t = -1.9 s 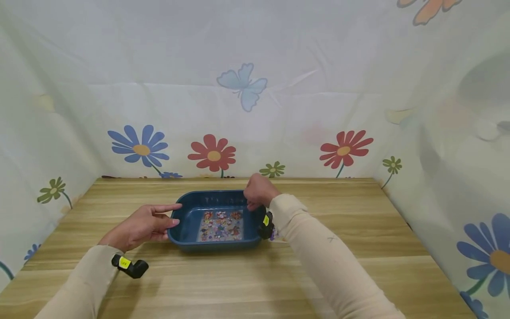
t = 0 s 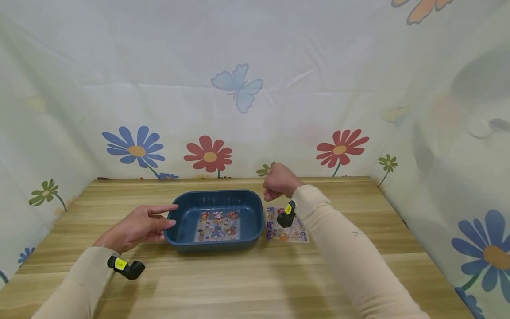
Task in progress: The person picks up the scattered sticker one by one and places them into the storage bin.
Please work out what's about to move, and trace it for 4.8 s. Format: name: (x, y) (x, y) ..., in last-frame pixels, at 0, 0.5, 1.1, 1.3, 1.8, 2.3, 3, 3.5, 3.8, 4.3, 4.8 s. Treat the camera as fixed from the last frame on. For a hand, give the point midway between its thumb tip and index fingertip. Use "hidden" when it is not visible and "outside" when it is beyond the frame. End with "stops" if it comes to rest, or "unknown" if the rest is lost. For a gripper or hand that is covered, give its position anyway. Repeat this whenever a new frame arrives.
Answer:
right hand: (261, 185) (275, 189) (285, 195) (288, 196) (294, 196) (298, 204) stops

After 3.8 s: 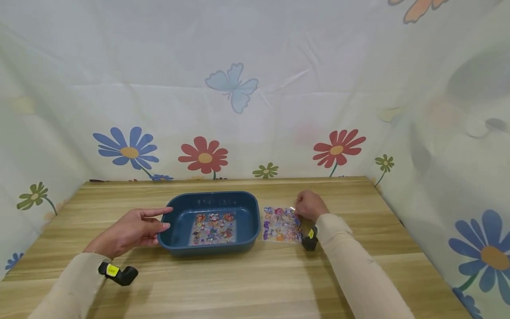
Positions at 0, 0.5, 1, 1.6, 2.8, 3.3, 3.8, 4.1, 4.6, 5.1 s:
clear sticker sheet with purple, pink and orange cartoon stickers: (283, 224) (283, 225) (284, 225) (284, 223) (286, 218) (288, 214) (289, 212) (287, 210) (284, 210) (279, 210)
right hand: (293, 209) (290, 208) (292, 206) (292, 203) (295, 199) (295, 195) (296, 192) (294, 191) (289, 189) (284, 190)

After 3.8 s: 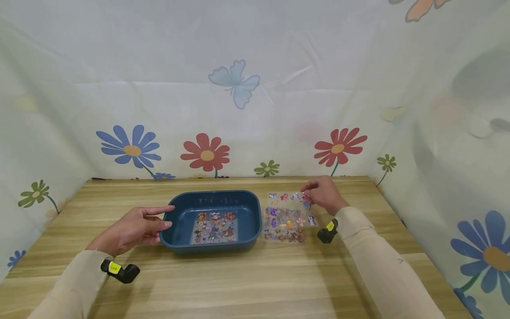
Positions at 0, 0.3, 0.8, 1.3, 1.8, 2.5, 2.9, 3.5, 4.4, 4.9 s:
clear sticker sheet with purple, pink and orange cartoon stickers: (291, 210) (289, 209) (286, 208) (281, 208) (274, 208) (264, 208) (258, 208) (249, 208) (235, 210) (229, 211)
right hand: (297, 191) (295, 189) (291, 188) (286, 189) (280, 189) (273, 188) (267, 188) (259, 188) (247, 188) (240, 190)

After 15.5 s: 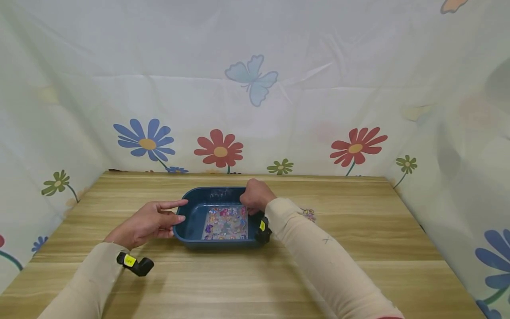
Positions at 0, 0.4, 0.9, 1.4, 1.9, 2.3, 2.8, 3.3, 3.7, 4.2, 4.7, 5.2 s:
right hand: (242, 201) (242, 200) (244, 198) (249, 200) (254, 199) (259, 195) (276, 193) (295, 198) (304, 202) (302, 205) stops

